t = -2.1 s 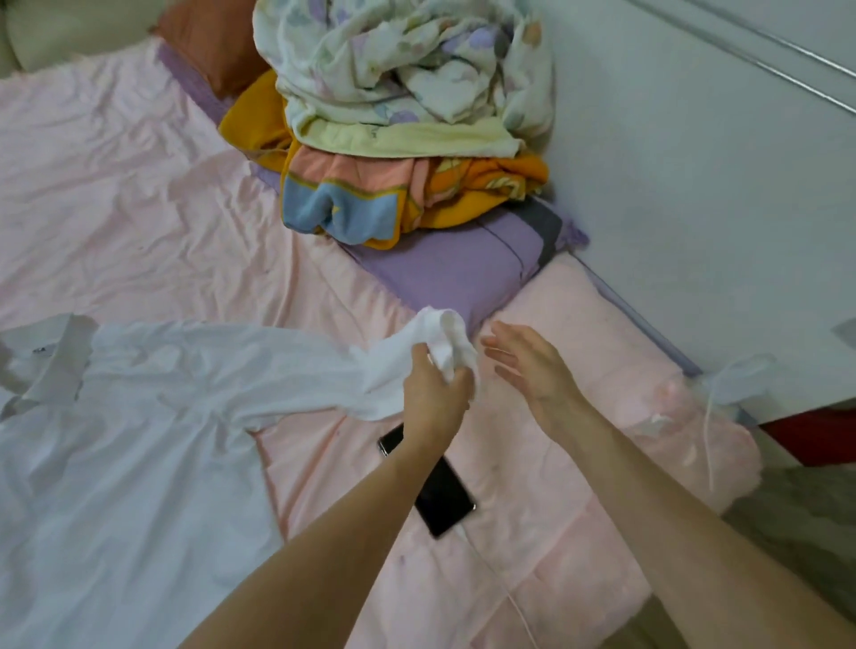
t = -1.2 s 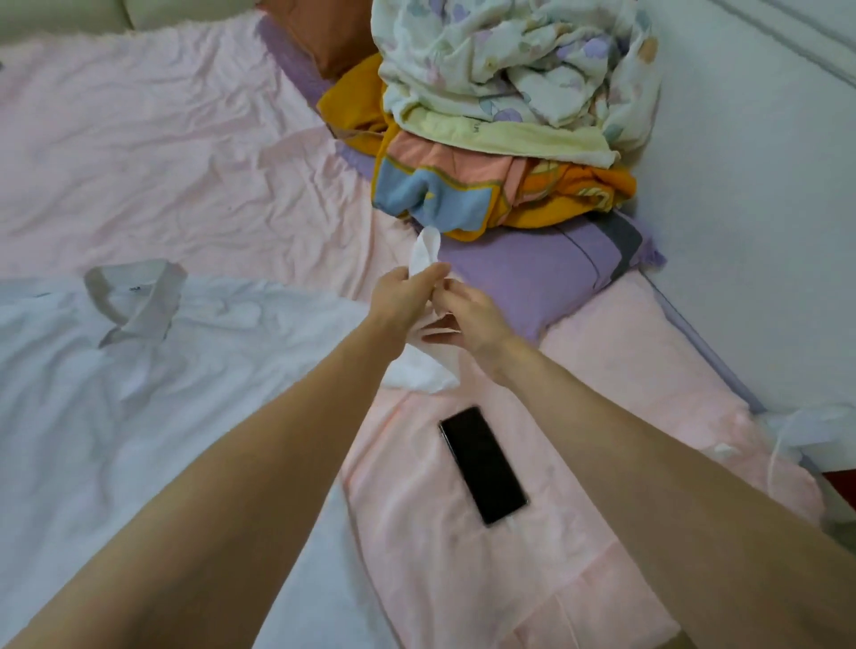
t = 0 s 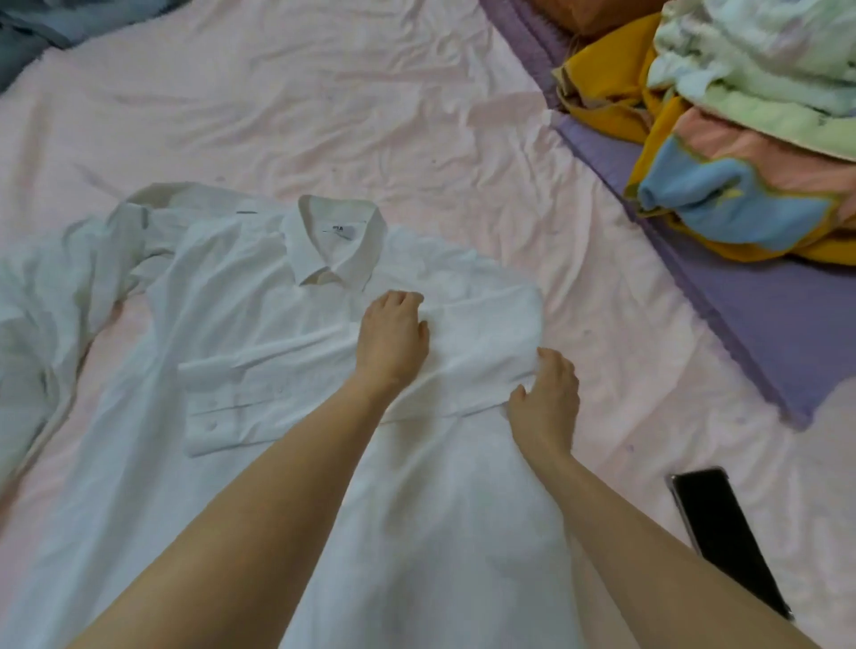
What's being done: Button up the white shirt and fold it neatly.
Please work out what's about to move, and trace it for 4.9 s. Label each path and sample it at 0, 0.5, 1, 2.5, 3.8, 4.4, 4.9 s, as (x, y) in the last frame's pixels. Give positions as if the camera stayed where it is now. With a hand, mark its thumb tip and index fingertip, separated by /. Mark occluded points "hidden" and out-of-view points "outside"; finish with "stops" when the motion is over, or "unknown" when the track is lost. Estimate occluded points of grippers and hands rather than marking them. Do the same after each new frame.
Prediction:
white collared button-up shirt: (388, 475) (433, 475) (435, 480) (303, 553) (225, 529) (278, 494) (294, 469)
left hand: (420, 317)/(417, 290) (502, 280)/(494, 299) (493, 286)/(483, 294) (102, 404)/(89, 402) (51, 463)/(74, 456) (157, 386)/(182, 401) (201, 321)/(211, 345)
right hand: (520, 390)/(539, 355) (520, 395)/(534, 370) (532, 389)/(545, 372) (238, 444)/(238, 415) (127, 375)/(135, 380) (168, 351)/(191, 337) (212, 354)/(213, 358)

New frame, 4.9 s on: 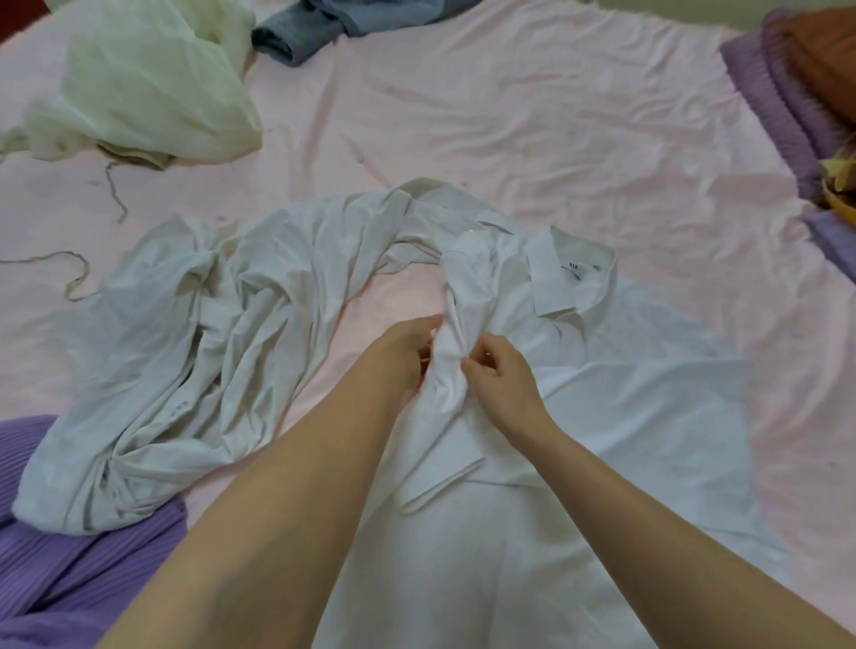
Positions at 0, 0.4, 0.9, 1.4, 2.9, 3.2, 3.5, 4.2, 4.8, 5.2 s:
white collared button-up shirt: (522, 508) (529, 500) (503, 515) (500, 497) (496, 504) (499, 520) (520, 552) (535, 580) (524, 576) (521, 575)
left hand: (443, 321)/(450, 348) (430, 339)/(431, 351) (362, 264)/(346, 248) (433, 315)/(429, 328) (381, 359)/(443, 348) (371, 360)/(400, 332) (416, 423)/(443, 381) (442, 439)/(448, 416) (435, 485)/(405, 448) (323, 445)/(305, 421)
right hand: (468, 362)/(481, 369) (463, 345)/(470, 353) (431, 361)/(457, 321) (413, 358)/(450, 309) (451, 273)/(437, 291) (522, 330)/(520, 293) (635, 480)/(636, 460) (628, 551)/(612, 533) (560, 459)/(559, 455) (615, 367)/(597, 324)

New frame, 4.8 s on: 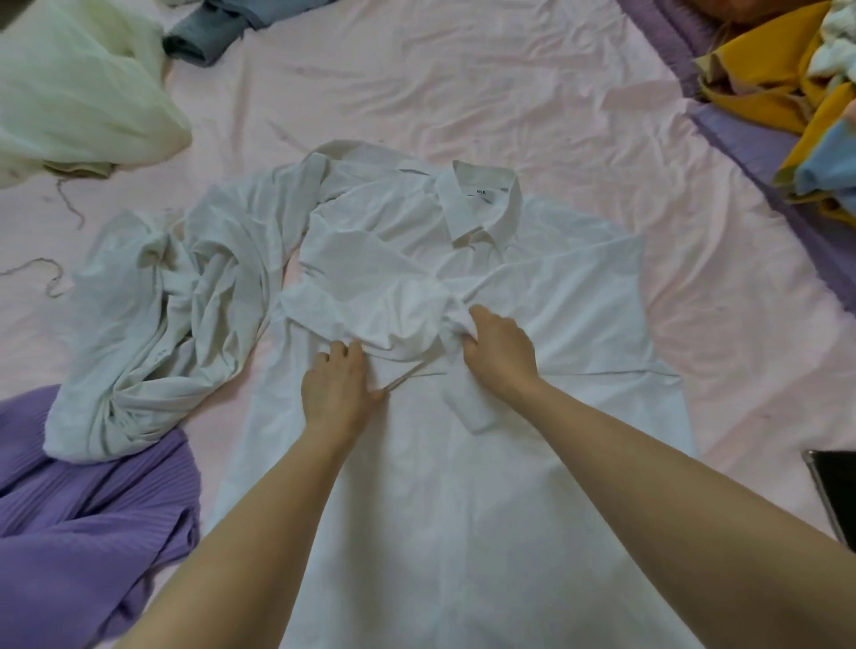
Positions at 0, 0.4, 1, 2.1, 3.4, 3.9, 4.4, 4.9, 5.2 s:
white collared button-up shirt: (461, 428) (449, 417) (452, 407) (420, 408) (453, 424) (463, 420) (482, 423) (485, 428) (486, 435)
left hand: (383, 380)/(354, 357) (282, 362)/(265, 350) (362, 260)/(281, 199) (287, 304)/(294, 286) (389, 370)/(420, 322) (436, 363)/(448, 315) (523, 340)/(509, 294) (536, 347)/(511, 305) (535, 370)/(519, 324)
right hand: (471, 330)/(472, 330) (483, 238)/(465, 209) (495, 236)/(469, 166) (334, 251)/(320, 230) (496, 344)/(515, 350) (545, 337)/(571, 356) (598, 367)/(595, 362) (626, 353)/(646, 344) (575, 379)/(588, 339)

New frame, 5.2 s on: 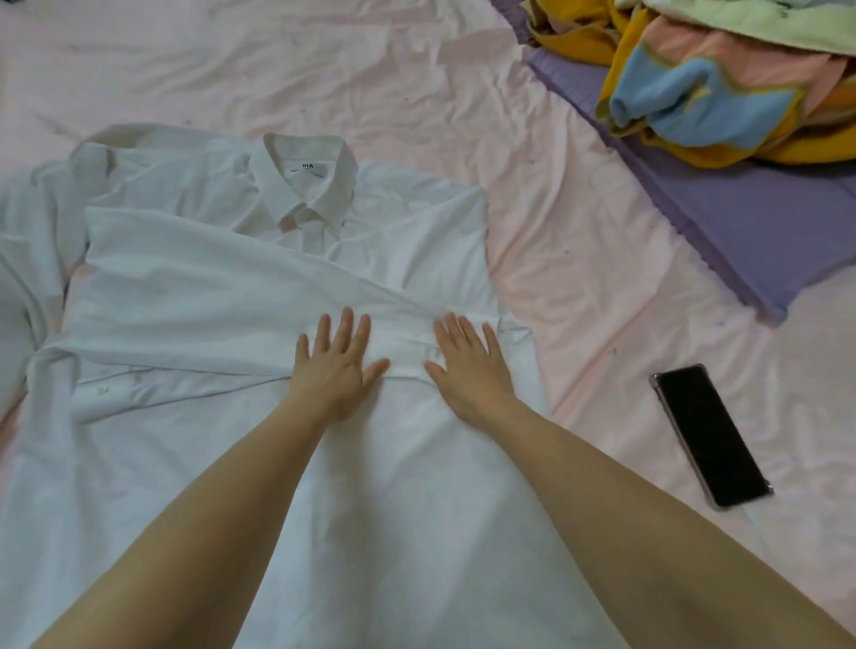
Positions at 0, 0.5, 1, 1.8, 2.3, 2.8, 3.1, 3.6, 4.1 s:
white collared button-up shirt: (341, 435) (330, 446) (281, 482) (271, 486) (265, 502) outside outside outside (313, 554)
left hand: (385, 352)/(363, 306) (324, 450)/(311, 406) outside outside outside outside unknown
right hand: (428, 353)/(437, 308) (430, 430)/(440, 381) outside outside outside outside outside outside (387, 371)/(375, 363)

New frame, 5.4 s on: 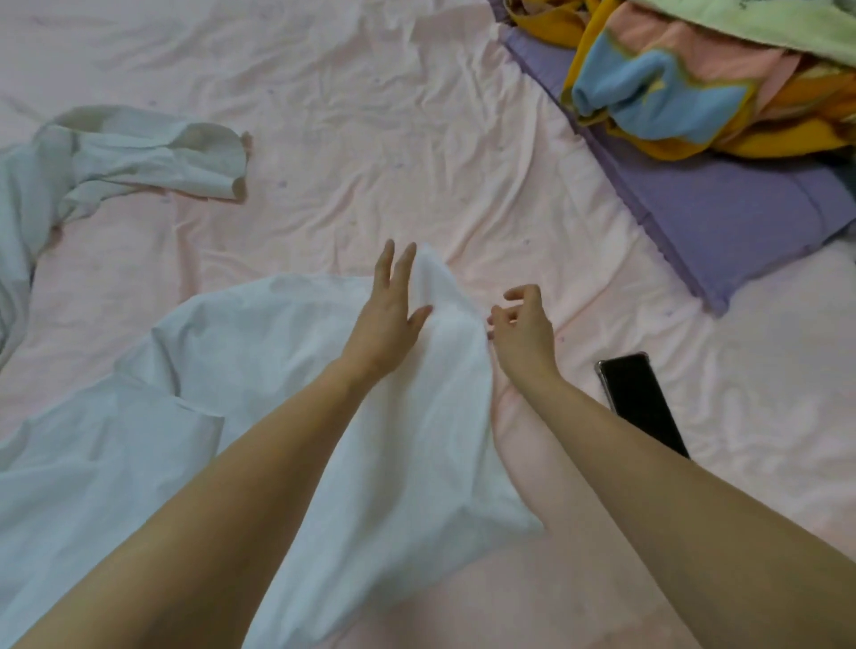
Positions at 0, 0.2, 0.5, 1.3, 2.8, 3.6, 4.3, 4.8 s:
white collared button-up shirt: (267, 401) (266, 433) (264, 442) (296, 460) (277, 470) (144, 504) (146, 555) (185, 523)
left hand: (426, 304)/(416, 249) (438, 362)/(439, 327) (455, 485)/(513, 468) (508, 534)/(499, 468) (125, 611)/(127, 548) outside outside outside
right hand: (498, 308)/(501, 299) (495, 399)/(501, 415) (497, 545)/(513, 528) (561, 536)/(559, 541) (173, 471)/(228, 409) outside/(5, 505) outside/(22, 602) outside/(9, 509)

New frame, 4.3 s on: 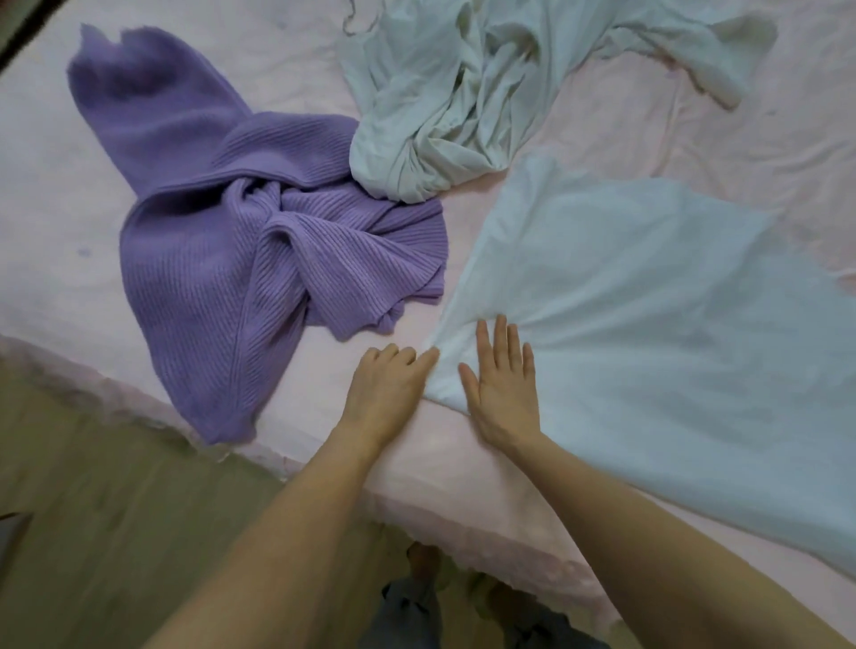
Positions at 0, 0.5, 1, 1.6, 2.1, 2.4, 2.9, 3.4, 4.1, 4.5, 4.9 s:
white collared button-up shirt: (655, 348) (689, 345) (672, 316) (731, 371) (769, 373) (756, 376) (839, 377) (813, 399) (800, 410) (805, 402) (799, 400)
left hand: (411, 374)/(426, 353) (470, 304)/(446, 294) (485, 338)/(451, 334) (657, 388)/(637, 371) (783, 460)/(765, 379) (770, 464)/(759, 385) outside outside (848, 282)/outside (843, 285)/outside (854, 277)/(849, 263)
right hand: (466, 363)/(484, 321) (519, 278)/(534, 257) (520, 232)/(542, 207) (646, 217)/(635, 206) (804, 289)/(794, 268) (772, 317)/(787, 303) outside outside outside outside outside

